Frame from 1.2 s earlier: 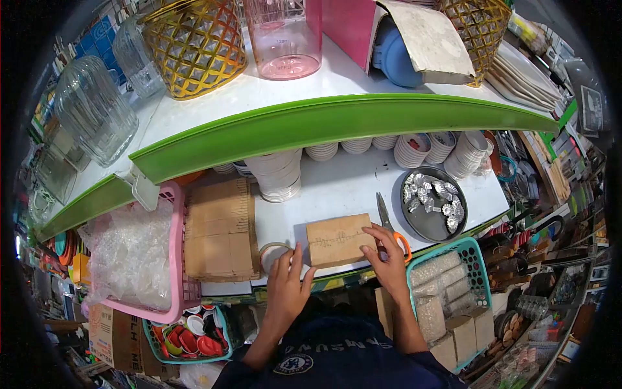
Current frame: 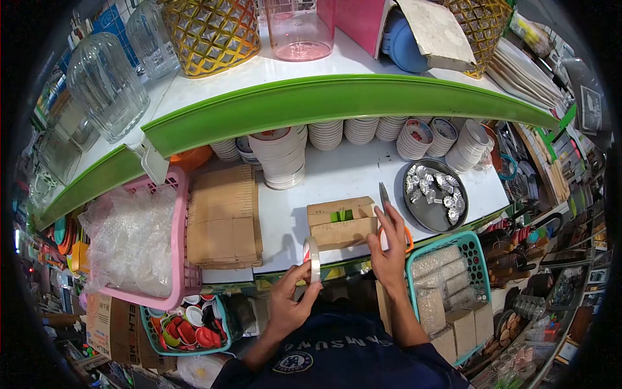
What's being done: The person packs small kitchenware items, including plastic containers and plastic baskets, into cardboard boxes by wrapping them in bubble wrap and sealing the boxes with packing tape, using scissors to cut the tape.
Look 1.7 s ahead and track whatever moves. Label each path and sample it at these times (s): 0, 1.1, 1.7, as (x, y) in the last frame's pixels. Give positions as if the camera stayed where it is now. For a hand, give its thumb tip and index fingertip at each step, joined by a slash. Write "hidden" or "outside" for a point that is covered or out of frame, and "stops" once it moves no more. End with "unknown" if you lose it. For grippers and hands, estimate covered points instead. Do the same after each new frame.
roll of clear packing tape: (312, 261) (315, 268) (321, 271)
left hand: (315, 283)/(311, 260) (336, 292)/(326, 282) (339, 293)/(331, 282)
right hand: (367, 233)/(376, 208) (334, 286)/(329, 277) (343, 282)/(342, 270)

